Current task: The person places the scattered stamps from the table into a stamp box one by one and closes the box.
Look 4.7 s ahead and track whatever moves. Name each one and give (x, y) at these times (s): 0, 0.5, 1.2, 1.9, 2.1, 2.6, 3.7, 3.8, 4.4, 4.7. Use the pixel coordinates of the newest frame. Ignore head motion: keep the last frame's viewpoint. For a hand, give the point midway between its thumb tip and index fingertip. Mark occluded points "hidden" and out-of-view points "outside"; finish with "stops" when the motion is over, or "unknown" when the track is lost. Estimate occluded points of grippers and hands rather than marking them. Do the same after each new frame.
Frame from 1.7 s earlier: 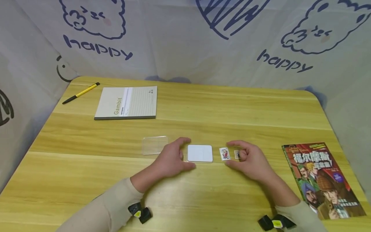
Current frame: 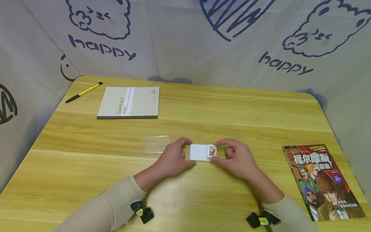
white stamp with red picture: (212, 151) (201, 151) stops
tan stamp with dark emblem: (239, 155) (239, 155) (239, 155) (239, 155) (239, 155) (239, 155) (239, 159) (239, 159) (227, 155) (218, 155)
right hand: (210, 151) (199, 151) (196, 151) (216, 151) (223, 152) (234, 154) (235, 158) (235, 158) (224, 154) (216, 154)

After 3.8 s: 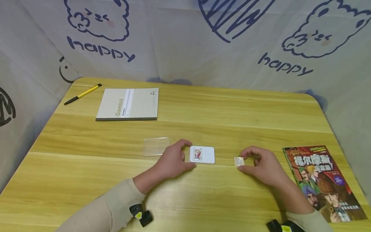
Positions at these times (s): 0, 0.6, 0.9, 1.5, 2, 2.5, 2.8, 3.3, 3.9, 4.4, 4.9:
tan stamp with dark emblem: (239, 161) (227, 157) (218, 157) (211, 155) stops
clear plastic box lid: (156, 146) (156, 146) (156, 146) (156, 146) (156, 146) (156, 146) (156, 146) (156, 146) (156, 147) (162, 143) (192, 145)
left hand: (192, 153) (192, 153) (192, 153) (192, 153) (192, 154) (192, 154) (192, 153) (171, 148) (151, 147) (158, 145) (185, 145)
right hand: (235, 160) (224, 156) (216, 156) (209, 154) stops

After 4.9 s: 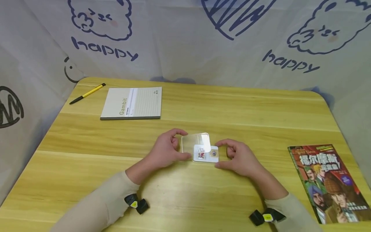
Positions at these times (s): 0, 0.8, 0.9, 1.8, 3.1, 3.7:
clear plastic box lid: (195, 144) (205, 152) stops
left hand: (188, 144) (198, 151) stops

